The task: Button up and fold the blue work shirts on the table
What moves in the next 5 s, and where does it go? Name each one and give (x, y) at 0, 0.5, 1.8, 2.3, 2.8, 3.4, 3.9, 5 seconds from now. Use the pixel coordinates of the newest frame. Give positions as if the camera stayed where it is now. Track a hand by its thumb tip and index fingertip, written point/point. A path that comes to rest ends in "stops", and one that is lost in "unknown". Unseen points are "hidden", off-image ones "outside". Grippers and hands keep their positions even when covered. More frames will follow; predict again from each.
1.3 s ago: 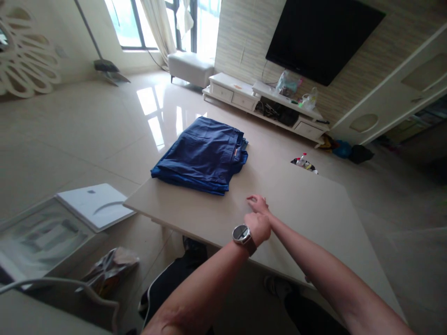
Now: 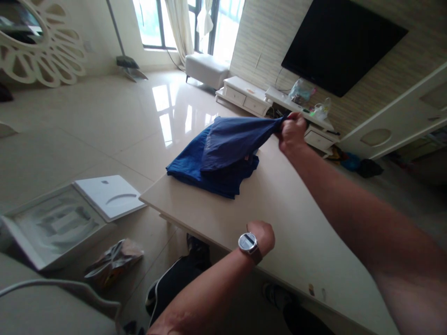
blue short-sleeved work shirt with yellow reflective stripe: (236, 141) hidden hidden outside outside (303, 223) (299, 218) (300, 221)
left hand: (267, 238)/(266, 236) (386, 300)/(366, 300) unknown

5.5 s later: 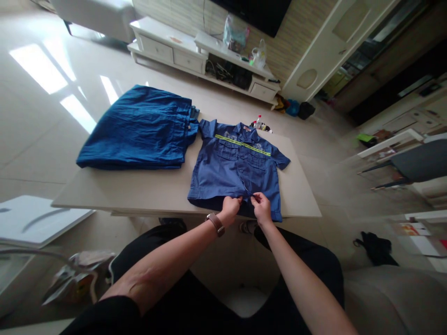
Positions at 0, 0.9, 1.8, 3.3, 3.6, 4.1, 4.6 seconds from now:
blue short-sleeved work shirt with yellow reflective stripe: (236, 167) (236, 166) (235, 173) (237, 177) (236, 176) (237, 177) (238, 183)
left hand: (245, 196)/(242, 199) (246, 200)/(245, 201) (254, 226)/(247, 232) (238, 201)/(241, 201) (238, 201)/(243, 202) (238, 200)/(242, 202) (232, 212)/(233, 211)
right hand: (251, 196)/(253, 197) (249, 193)/(249, 195) (265, 202)/(265, 202) (246, 200)/(245, 201) (246, 199)/(245, 201) (245, 198)/(245, 199) (256, 205)/(258, 207)

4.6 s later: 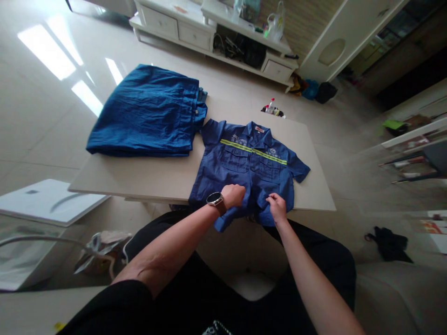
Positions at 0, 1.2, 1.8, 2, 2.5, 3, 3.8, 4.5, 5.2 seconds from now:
blue short-sleeved work shirt with yellow reflective stripe: (248, 173) (248, 178) (247, 176) (248, 176) (247, 175) (247, 179) (250, 181) stops
left hand: (242, 203)/(242, 202) (253, 195)/(255, 196) (252, 193)/(254, 197) (251, 192)/(253, 196) (248, 193)/(248, 196) (241, 199)/(241, 196) (250, 190)/(252, 193) (252, 191)/(253, 196) (249, 193)/(253, 196)
right hand: (267, 197)/(268, 198) (259, 199)/(259, 198) (259, 194)/(260, 196) (259, 193)/(259, 196) (255, 193)/(256, 195) (269, 194)/(272, 198) (275, 197)/(278, 193) (263, 192)/(259, 192) (265, 188)/(262, 189)

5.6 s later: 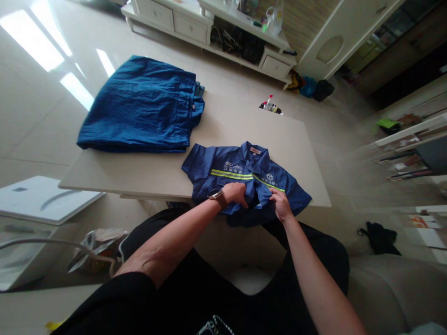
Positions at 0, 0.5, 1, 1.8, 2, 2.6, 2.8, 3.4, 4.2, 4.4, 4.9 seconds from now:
blue short-sleeved work shirt with yellow reflective stripe: (247, 182) (245, 187) (243, 187) (242, 189) (243, 190) (248, 184) (250, 176) (260, 168) (251, 156) (251, 158) (257, 162)
left hand: (246, 205)/(243, 197) (248, 188)/(248, 186) (249, 187)/(252, 189) (250, 193)/(255, 195) (249, 195)/(253, 192) (233, 184)/(239, 170) (239, 189)/(243, 174) (236, 188)/(239, 178) (238, 194)/(243, 179) (243, 206)/(248, 183) (243, 197)/(250, 184)
right hand: (271, 196)/(269, 198) (269, 195)/(273, 198) (256, 192)/(254, 189) (265, 187)/(264, 186) (267, 179)/(268, 181) (261, 182)/(262, 175) (263, 165)/(264, 158) (252, 164)/(252, 155) (246, 156)/(252, 143) (261, 184)/(267, 181) (305, 175)/(300, 174)

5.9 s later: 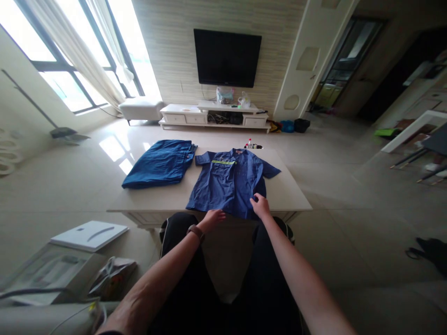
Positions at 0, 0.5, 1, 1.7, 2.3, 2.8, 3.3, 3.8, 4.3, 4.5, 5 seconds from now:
left hand: (222, 210)/(224, 212) (224, 211)/(226, 212) (227, 212)/(227, 212) (230, 205)/(226, 209) (234, 206)/(233, 210) (234, 207)/(233, 208) (233, 207)/(231, 210) stops
right hand: (251, 198)/(252, 200) (243, 203)/(243, 205) (242, 203)/(243, 205) (237, 204)/(235, 205) (236, 207)/(234, 207) stops

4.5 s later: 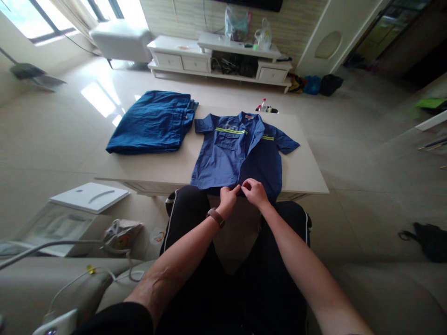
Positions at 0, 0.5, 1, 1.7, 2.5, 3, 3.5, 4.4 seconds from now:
left hand: (242, 184)/(238, 193) (243, 185)/(241, 192) (243, 185)/(240, 192) (242, 185)/(240, 189) (245, 185)/(242, 190) (242, 187)/(240, 190) (243, 188)/(241, 189) (241, 202)/(240, 207)
right hand: (243, 187)/(243, 189) (243, 186)/(244, 188) (243, 185)/(244, 187) (247, 182)/(248, 184) (244, 183)/(246, 184) (242, 184)/(245, 185) (243, 187)/(245, 189) (277, 188)/(274, 190)

